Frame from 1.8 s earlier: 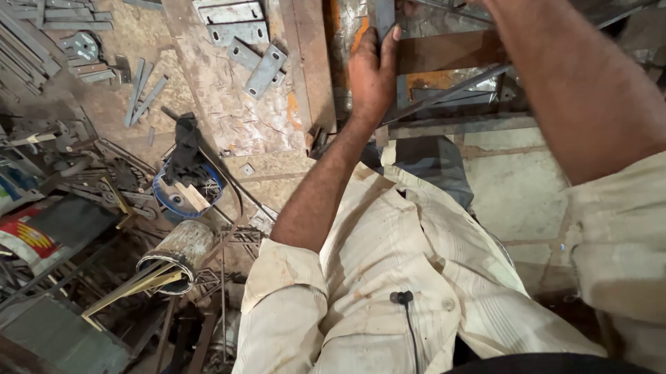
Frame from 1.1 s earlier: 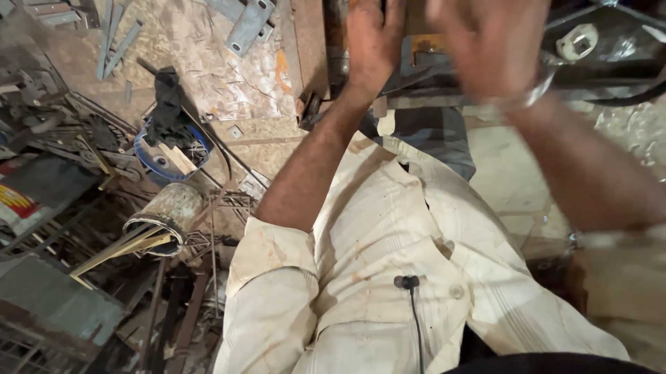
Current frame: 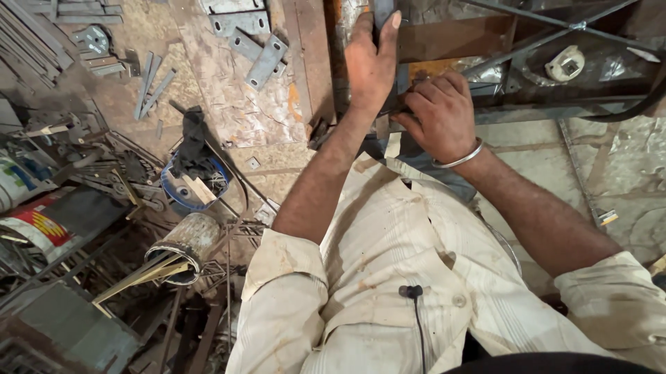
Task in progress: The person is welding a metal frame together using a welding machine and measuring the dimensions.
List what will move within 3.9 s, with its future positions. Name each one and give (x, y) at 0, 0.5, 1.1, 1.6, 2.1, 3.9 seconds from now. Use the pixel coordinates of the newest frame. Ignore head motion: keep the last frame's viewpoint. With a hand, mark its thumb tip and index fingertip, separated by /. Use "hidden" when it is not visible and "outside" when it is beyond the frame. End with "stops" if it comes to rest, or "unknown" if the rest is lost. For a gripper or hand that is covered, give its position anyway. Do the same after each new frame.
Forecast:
flat grey metal strip: (386, 36) (397, 56) (400, 69) (403, 72) (402, 69) (386, 35)
left hand: (395, 16)/(382, 25) (393, 24)/(386, 23) (393, 26)/(385, 41) (394, 28)/(385, 45) (393, 28)/(387, 38) (389, 13)/(382, 22)
right hand: (395, 119)/(407, 103) (393, 119)/(410, 110) (396, 121)/(411, 111) (401, 112)/(412, 114) (400, 113)/(412, 115) outside

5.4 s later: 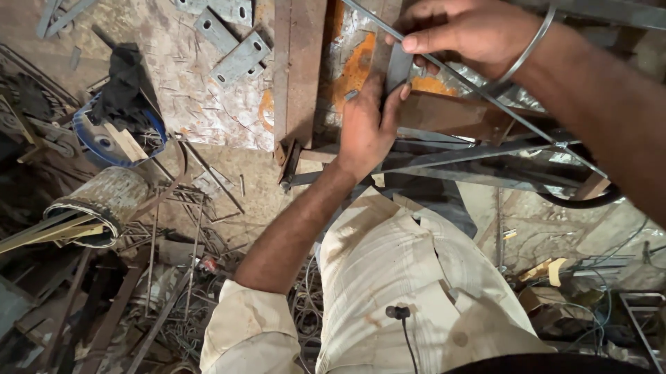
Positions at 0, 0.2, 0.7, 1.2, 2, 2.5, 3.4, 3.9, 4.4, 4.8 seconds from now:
flat grey metal strip: (394, 88) (394, 87) (393, 87) (390, 90) (387, 97) (395, 103) (393, 114) (393, 115) (402, 111) (405, 103)
left hand: (403, 87)/(389, 84) (403, 88)/(389, 86) (403, 87)/(390, 84) (400, 90)/(387, 88) (397, 93)/(385, 89) (402, 103)/(389, 101) (404, 118)/(392, 105) (404, 113)/(393, 97) (413, 107)/(399, 99) (416, 104)/(401, 101)
right hand: (406, 53)/(391, 40) (396, 47)/(393, 47) (396, 44)/(398, 47) (402, 62)/(395, 42) (411, 81)/(419, 57) (422, 65)/(416, 64) (418, 62)/(429, 78) (420, 69)/(427, 84) (444, 62)/(450, 44) (426, 61)/(423, 46)

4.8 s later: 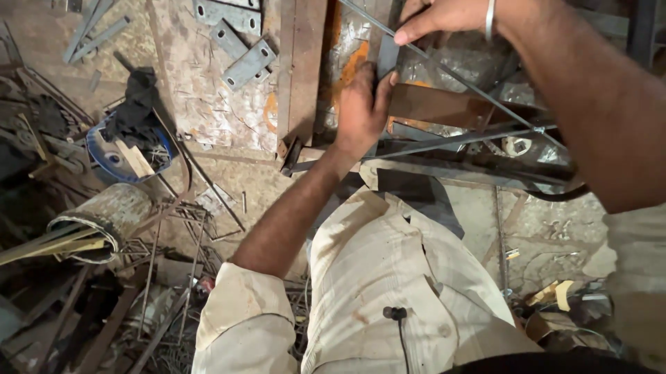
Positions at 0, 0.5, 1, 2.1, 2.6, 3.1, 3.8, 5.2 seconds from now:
flat grey metal strip: (384, 78) (389, 77) (389, 77) (386, 77) (390, 85) (379, 95) stops
welding torch with black cable: (643, 26) (643, 26) (643, 26) (643, 26) (643, 26) (628, 69) (583, 158) (481, 140)
left hand: (393, 74)/(380, 74) (398, 75)/(385, 74) (398, 74)/(387, 74) (396, 73)/(384, 72) (398, 80)/(383, 78) (391, 86)/(378, 82) stops
right hand: (399, 40)/(398, 34) (394, 42)/(397, 34) (390, 41)/(387, 30) (495, 16)/(486, 26) outside (605, 57)/(639, 60) (565, 190)/(573, 188) (478, 165)/(496, 161)

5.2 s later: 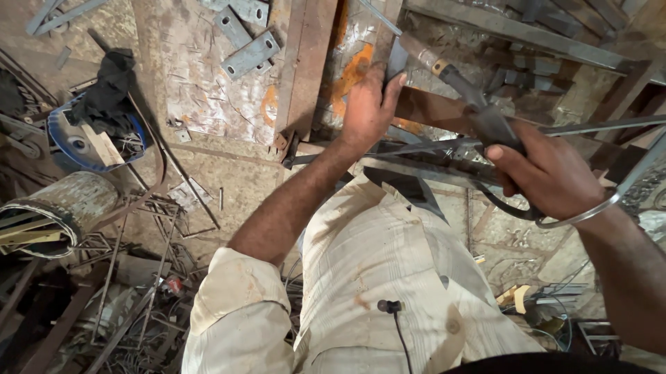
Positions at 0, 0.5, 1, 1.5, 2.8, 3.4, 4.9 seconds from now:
welding torch with black cable: (489, 123) (495, 128) (501, 125) (517, 142) (498, 126) (496, 127) (576, 176)
left hand: (402, 75)/(389, 70) (400, 78)/(386, 69) (403, 76)/(390, 74) (403, 77)/(390, 71) (404, 77)/(389, 78) (403, 85)/(391, 70) (411, 57)/(398, 54)
right hand: (486, 146)/(498, 145) (497, 154)/(505, 154) (507, 153)/(511, 158) (519, 167)/(532, 184) (497, 150)/(503, 153) (499, 151)/(508, 162) (559, 193)/(558, 181)

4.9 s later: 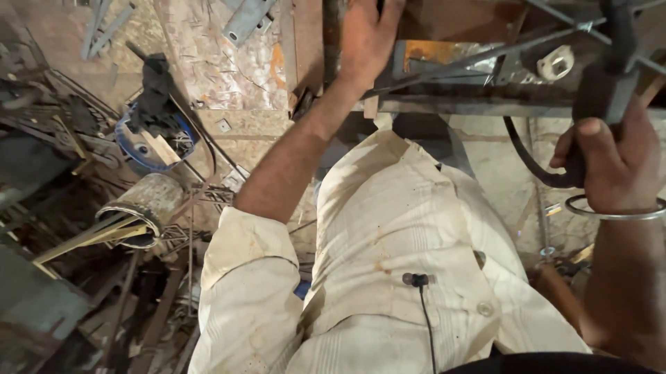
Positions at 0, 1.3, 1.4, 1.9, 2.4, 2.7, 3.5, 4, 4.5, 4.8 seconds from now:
flat grey metal strip: (381, 21) (306, 13) (306, 13) (306, 13) (308, 8) (309, 12) (301, 21) (305, 11) stops
welding torch with black cable: (607, 88) (502, 85) (498, 84) (480, 72) (463, 63) (435, 48) (462, 50) (440, 40) (415, 31) (413, 27)
left hand: outside (356, 72)/(321, 62) (358, 71)/(322, 60) (353, 62)/(323, 64) (347, 6)/(321, 18) (350, 13)/(325, 22) outside (345, 21)/(321, 34) (344, 22)/(323, 37) (344, 22)/(324, 40)
right hand: (587, 115)/(589, 102) (494, 112)/(496, 106) (488, 110)/(490, 105) (468, 102)/(478, 96) (453, 91)/(464, 86) (429, 76)/(439, 72) (450, 78)/(462, 81) (433, 69)/(449, 75) (414, 56)/(424, 67) (411, 52)/(426, 65)

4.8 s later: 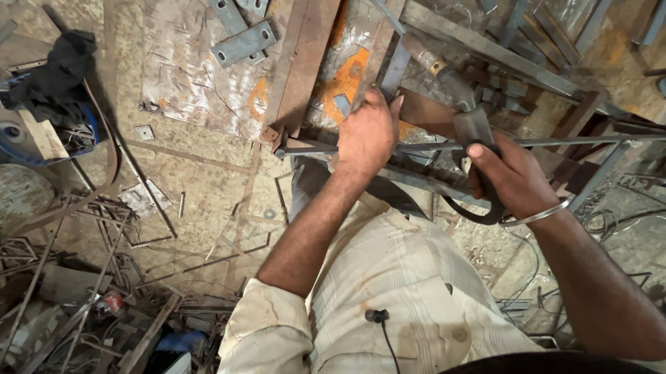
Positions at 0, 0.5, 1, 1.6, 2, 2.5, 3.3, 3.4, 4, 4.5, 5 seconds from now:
flat grey metal strip: (390, 83) (389, 82) (389, 82) (388, 82) (387, 82) (386, 82) (376, 79) (373, 77) (338, 90) (328, 90) (327, 86)
welding torch with black cable: (472, 127) (472, 124) (471, 123) (472, 123) (469, 122) (467, 122) (485, 138) (485, 145) (486, 154) (475, 161) (476, 163)
left hand: (401, 100)/(374, 106) (399, 100)/(376, 105) (399, 98)/(371, 98) (399, 98)/(373, 102) (395, 100)/(378, 103) (395, 98)/(374, 105) (386, 93)/(362, 95) (384, 88)/(359, 89) (322, 74)/(308, 70) (336, 140)/(312, 107) (329, 151)/(321, 115)
right hand: (473, 146)/(470, 156) (471, 142)/(467, 147) (472, 143)/(468, 148) (474, 145)/(468, 150) (470, 142)/(460, 143) (470, 142)/(460, 144) (480, 157)/(471, 154) (482, 163)/(473, 160) (482, 174)/(474, 167) (472, 179)/(464, 170) (470, 181)/(466, 173)

